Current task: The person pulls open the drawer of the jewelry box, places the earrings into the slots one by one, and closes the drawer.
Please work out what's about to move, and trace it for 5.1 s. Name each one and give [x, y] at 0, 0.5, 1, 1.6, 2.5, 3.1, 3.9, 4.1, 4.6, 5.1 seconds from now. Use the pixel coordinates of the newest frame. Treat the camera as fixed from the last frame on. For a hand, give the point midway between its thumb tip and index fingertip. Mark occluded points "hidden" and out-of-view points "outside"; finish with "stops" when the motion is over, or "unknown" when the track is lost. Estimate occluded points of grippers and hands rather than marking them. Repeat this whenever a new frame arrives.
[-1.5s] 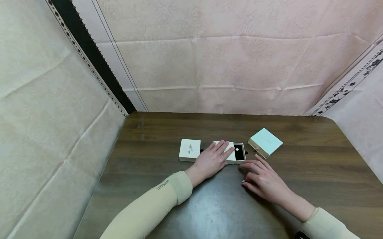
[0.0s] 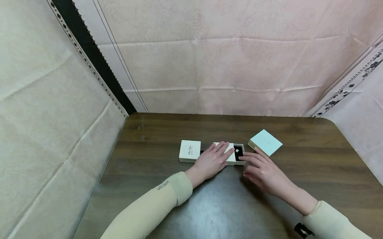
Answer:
right hand: [243, 174] [243, 161] [241, 156] [239, 155] [237, 156] [237, 156] [238, 156] [239, 156] [239, 156] [243, 151]

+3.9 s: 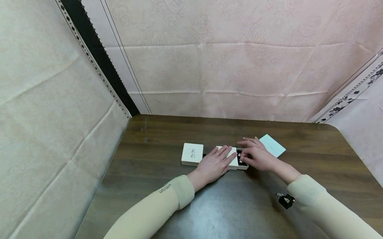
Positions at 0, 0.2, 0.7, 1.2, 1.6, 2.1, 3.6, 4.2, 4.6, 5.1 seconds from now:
right hand: [241, 160] [242, 160] [242, 160] [246, 155] [249, 156] [248, 159] [241, 159] [237, 158] [239, 159] [252, 150]

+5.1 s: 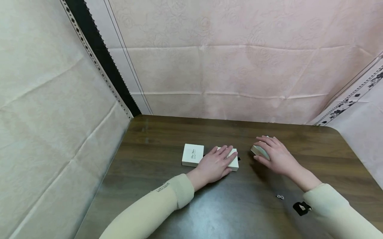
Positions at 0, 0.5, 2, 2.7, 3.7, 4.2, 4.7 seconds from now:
light blue drawer jewelry box: [265, 150] [267, 151] [267, 157] [268, 157] [266, 155] [265, 158] [262, 162]
right hand: [253, 151] [262, 150] [265, 162] [268, 163] [255, 157] [255, 160] [255, 166]

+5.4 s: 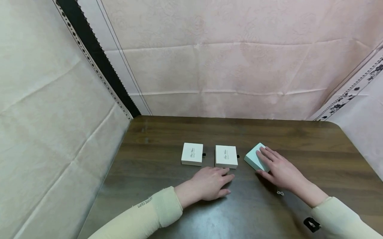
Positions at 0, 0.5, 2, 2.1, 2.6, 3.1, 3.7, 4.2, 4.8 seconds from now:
light blue drawer jewelry box: [259, 158] [260, 159] [262, 157] [262, 157] [263, 156] [262, 156] [262, 156] [263, 157] [266, 157]
left hand: [230, 184] [236, 186] [265, 167] [266, 166] [269, 164] [267, 163] stops
right hand: [256, 162] [258, 164] [277, 158] [278, 159] [275, 159] [273, 159] [273, 160] [276, 159] [285, 160]

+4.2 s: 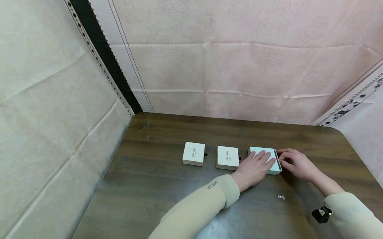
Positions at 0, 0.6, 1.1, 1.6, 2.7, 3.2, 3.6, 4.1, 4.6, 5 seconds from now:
right hand: [278, 162] [287, 164] [289, 164] [290, 164] [283, 186] [274, 190] [274, 191] [281, 193] stops

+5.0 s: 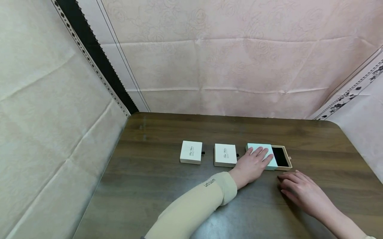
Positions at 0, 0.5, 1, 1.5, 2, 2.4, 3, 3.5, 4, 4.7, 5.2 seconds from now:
heart-shaped earring: hidden hidden hidden [284, 162] [282, 157] [280, 156] stops
right hand: [281, 191] [280, 190] [284, 174] [286, 162] [282, 157] [280, 156] [277, 155] [278, 153] [279, 153] [283, 160] [287, 173]

